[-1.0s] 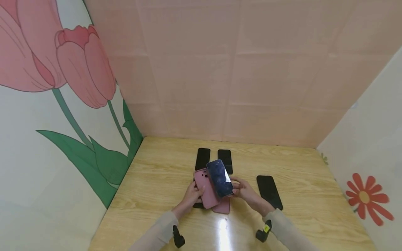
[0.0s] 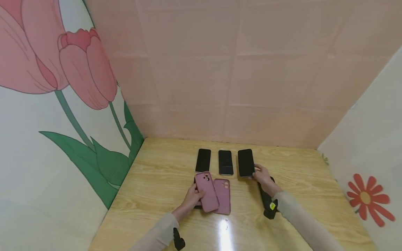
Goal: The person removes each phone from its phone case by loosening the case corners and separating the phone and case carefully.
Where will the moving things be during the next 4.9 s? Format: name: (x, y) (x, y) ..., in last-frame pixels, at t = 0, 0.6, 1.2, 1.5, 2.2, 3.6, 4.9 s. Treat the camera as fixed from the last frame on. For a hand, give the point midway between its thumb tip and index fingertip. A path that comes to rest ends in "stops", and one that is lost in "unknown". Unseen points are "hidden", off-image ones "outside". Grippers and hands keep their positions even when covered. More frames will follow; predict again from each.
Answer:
pink phone case: (207, 192) (206, 192) (207, 193) (207, 194) (208, 195) (233, 197) (244, 198)
left hand: (211, 187) (210, 187) (211, 188) (211, 188) (212, 189) (237, 193) (248, 193)
right hand: (262, 171) (261, 169) (261, 168) (260, 168) (261, 167) (276, 179) (278, 183)

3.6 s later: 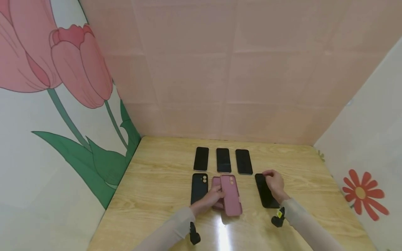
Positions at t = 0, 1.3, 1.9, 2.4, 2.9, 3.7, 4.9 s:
pink phone case: (231, 195) (242, 195) (242, 196) (242, 201) stops
large black smartphone: (266, 191) (266, 191) (266, 191) (266, 192) (267, 192) (270, 192) (253, 192)
black phone case: (266, 192) (266, 192) (266, 192) (266, 193) (267, 192) (270, 192) (253, 193)
left hand: (235, 191) (246, 191) (245, 193) (245, 194) (244, 196) stops
right hand: (273, 176) (276, 180) (273, 181) (274, 181) (275, 183) (285, 177) (266, 175)

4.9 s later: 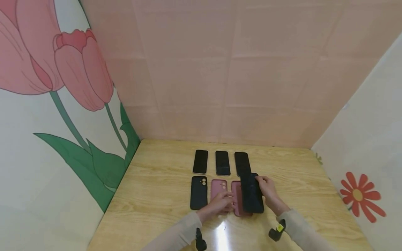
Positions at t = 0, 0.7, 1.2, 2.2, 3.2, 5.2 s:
large black smartphone: (252, 193) (242, 195) (237, 195) (235, 199) (232, 199) (223, 189)
black phone case: (252, 194) (242, 195) (237, 196) (235, 200) (232, 200) (223, 190)
left hand: (242, 198) (242, 198) (241, 195) (240, 197) (237, 198) (228, 188)
right hand: (265, 177) (254, 179) (249, 179) (250, 181) (247, 185) unknown

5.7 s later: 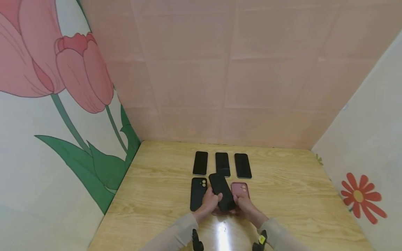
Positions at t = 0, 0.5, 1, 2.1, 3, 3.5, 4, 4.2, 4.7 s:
black phone case: (222, 192) (220, 192) (219, 190) (217, 194) (218, 193) (217, 193) (213, 194) stops
left hand: (228, 192) (225, 190) (222, 190) (221, 191) stops

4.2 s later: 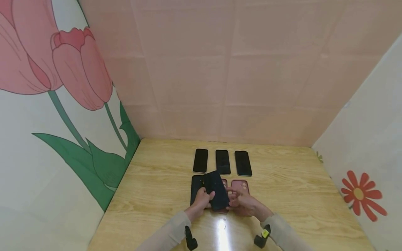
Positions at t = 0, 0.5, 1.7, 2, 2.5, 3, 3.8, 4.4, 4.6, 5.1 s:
large black smartphone: (218, 190) (222, 189) (248, 170) (253, 166) (259, 165) (261, 165) stops
black phone case: (212, 192) (212, 194) (216, 194) (216, 194) (215, 195) (215, 195) (217, 195) (221, 195) (221, 195) (226, 195)
left hand: (219, 191) (220, 191) (219, 193) (218, 193) (218, 193) (217, 192) (220, 193) (223, 193) (224, 193) (229, 194)
right hand: (235, 197) (242, 195) (264, 179) (269, 175) (276, 173) unknown

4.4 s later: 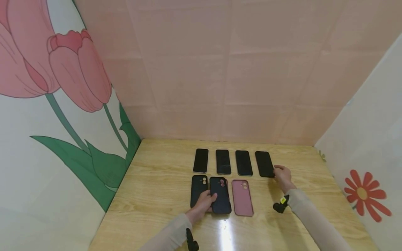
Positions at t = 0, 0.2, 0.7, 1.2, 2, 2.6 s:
black phone case: (220, 195) (221, 195) (226, 196) (236, 195) (259, 198) (266, 200)
left hand: (223, 193) (224, 193) (229, 194) (239, 193) (263, 197) (270, 200)
right hand: (283, 169) (284, 170) (278, 171) (279, 171) (292, 172) (294, 174)

